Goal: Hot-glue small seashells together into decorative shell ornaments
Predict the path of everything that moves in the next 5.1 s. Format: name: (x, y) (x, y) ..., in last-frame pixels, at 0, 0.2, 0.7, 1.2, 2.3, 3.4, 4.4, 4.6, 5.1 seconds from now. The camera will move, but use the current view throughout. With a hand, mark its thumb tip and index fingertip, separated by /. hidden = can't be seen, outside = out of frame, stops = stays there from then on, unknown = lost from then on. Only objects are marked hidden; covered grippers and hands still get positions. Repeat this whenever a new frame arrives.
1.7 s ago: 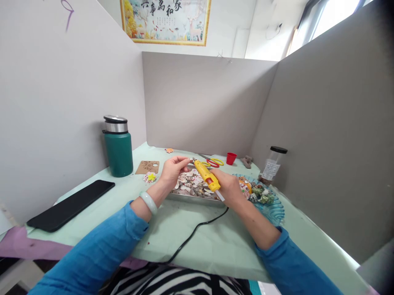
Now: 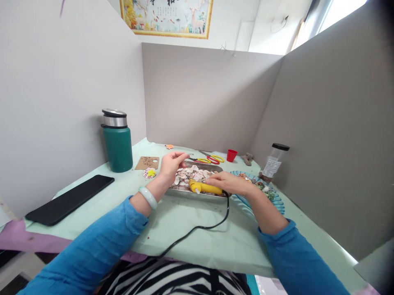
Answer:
small seashell ornament piece: (190, 155) (191, 156) (192, 157) (193, 158) (198, 160) (197, 160) (200, 161) stops
left hand: (189, 156)/(186, 156) (190, 155)/(187, 156) (191, 156)/(187, 157) (193, 158)/(190, 158) (197, 160)/(194, 160) (196, 159)/(193, 159) (200, 161)/(197, 161) stops
right hand: (206, 182)/(207, 190) (208, 181)/(206, 180) (211, 169)/(208, 171) (202, 165)/(204, 163) (201, 166)/(204, 166) (203, 159)/(204, 160) (206, 161)/(204, 163) (206, 167)/(201, 165) (200, 168)/(199, 171)

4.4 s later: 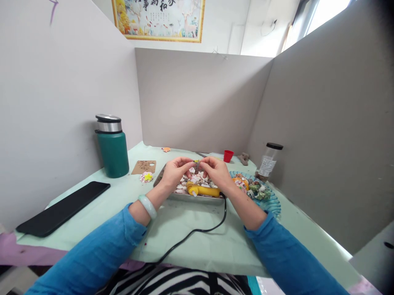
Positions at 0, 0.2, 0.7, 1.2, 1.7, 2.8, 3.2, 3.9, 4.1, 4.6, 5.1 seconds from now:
left hand: (195, 163)/(193, 163) (194, 163)/(192, 163) (195, 163)/(192, 162) (194, 163)/(192, 164) (193, 165)/(192, 165) (193, 163)/(191, 163) (193, 164)/(192, 164) (193, 165)/(193, 167) (193, 166)/(193, 167) (189, 159)/(187, 160) (188, 159)/(187, 159)
right hand: (201, 164)/(200, 165) (202, 169)/(197, 167) (196, 170)/(195, 174) (197, 169)/(199, 173) (197, 170)/(199, 175) (195, 169)/(197, 173) (199, 168)/(200, 176) (197, 169)/(198, 175) (196, 169)/(198, 174) (203, 161)/(203, 171) (205, 168)/(204, 168)

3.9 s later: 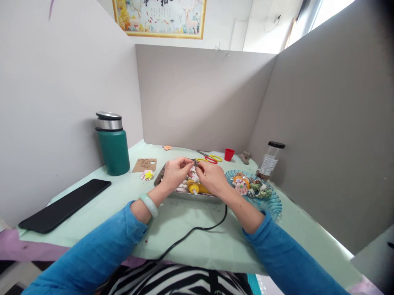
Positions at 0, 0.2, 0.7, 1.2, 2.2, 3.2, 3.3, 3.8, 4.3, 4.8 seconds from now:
small seashell ornament piece: (195, 162) (195, 162) (192, 161) (192, 161) (201, 168) (213, 165) (216, 163) (221, 164) (222, 164) (207, 161)
left hand: (194, 164)/(194, 165) (195, 164)/(194, 165) (191, 158)/(188, 158) (189, 157)/(188, 157) (198, 166)/(198, 166) (191, 169)/(195, 170) (199, 173)/(206, 175) (210, 178)/(212, 176) (207, 173)/(208, 174) (191, 164)/(191, 162)
right hand: (198, 167)/(199, 173) (198, 167)/(199, 173) (204, 159)/(204, 170) (206, 166)/(205, 167) (202, 165)/(202, 165) (214, 163)/(214, 164) (218, 161)/(217, 161) (224, 161)/(223, 160) (224, 160)/(222, 161) (207, 162)/(205, 162)

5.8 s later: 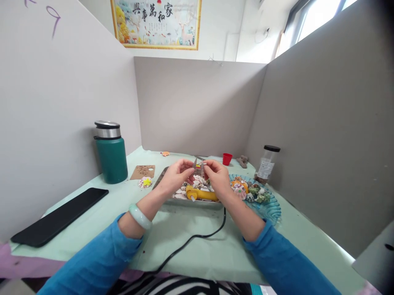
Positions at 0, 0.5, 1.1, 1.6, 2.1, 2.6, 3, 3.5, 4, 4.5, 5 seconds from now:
right hand: (204, 166)/(202, 165) (202, 167)/(200, 165) (200, 168)/(197, 166) (199, 168)/(194, 165) (200, 168)/(196, 165) (201, 170)/(199, 169) (200, 171)/(199, 171) (199, 171)/(198, 170) (201, 170)/(199, 169) (199, 171)/(198, 170) (201, 167)/(199, 165)

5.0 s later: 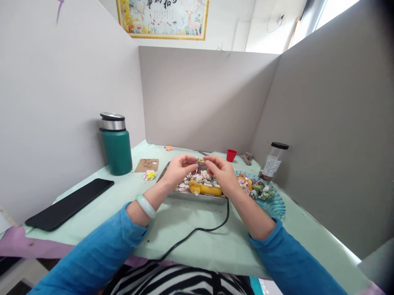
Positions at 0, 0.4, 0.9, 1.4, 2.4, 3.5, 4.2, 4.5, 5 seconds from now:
right hand: (206, 162)/(204, 160) (199, 170)/(198, 173) (200, 170)/(198, 167) (200, 169)/(199, 167) (201, 168)/(199, 162) (202, 168)/(200, 162) stops

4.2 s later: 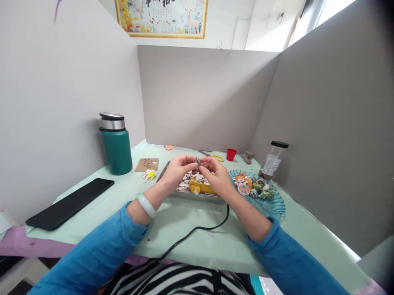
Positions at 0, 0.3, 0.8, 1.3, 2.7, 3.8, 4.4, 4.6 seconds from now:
yellow hot glue gun: (204, 188) (204, 188) (204, 188) (204, 188) (204, 188) (204, 188) (204, 180) (211, 165)
small seashell ornament piece: (199, 164) (199, 163) (200, 163) (201, 164) (202, 162) (198, 164) (191, 163) (191, 163)
left hand: (199, 165)/(198, 163) (200, 165)/(198, 163) (201, 166)/(198, 163) (202, 166)/(199, 164) (199, 163)/(197, 159) (197, 161)/(194, 162) (191, 159)/(188, 159) (189, 159)/(186, 160)
right hand: (202, 168)/(200, 162) (201, 168)/(201, 163) (202, 167)/(201, 164) (204, 167)/(202, 164) (204, 164)/(204, 161) (209, 159)/(208, 166) (207, 183)/(208, 184) (211, 167)/(214, 170)

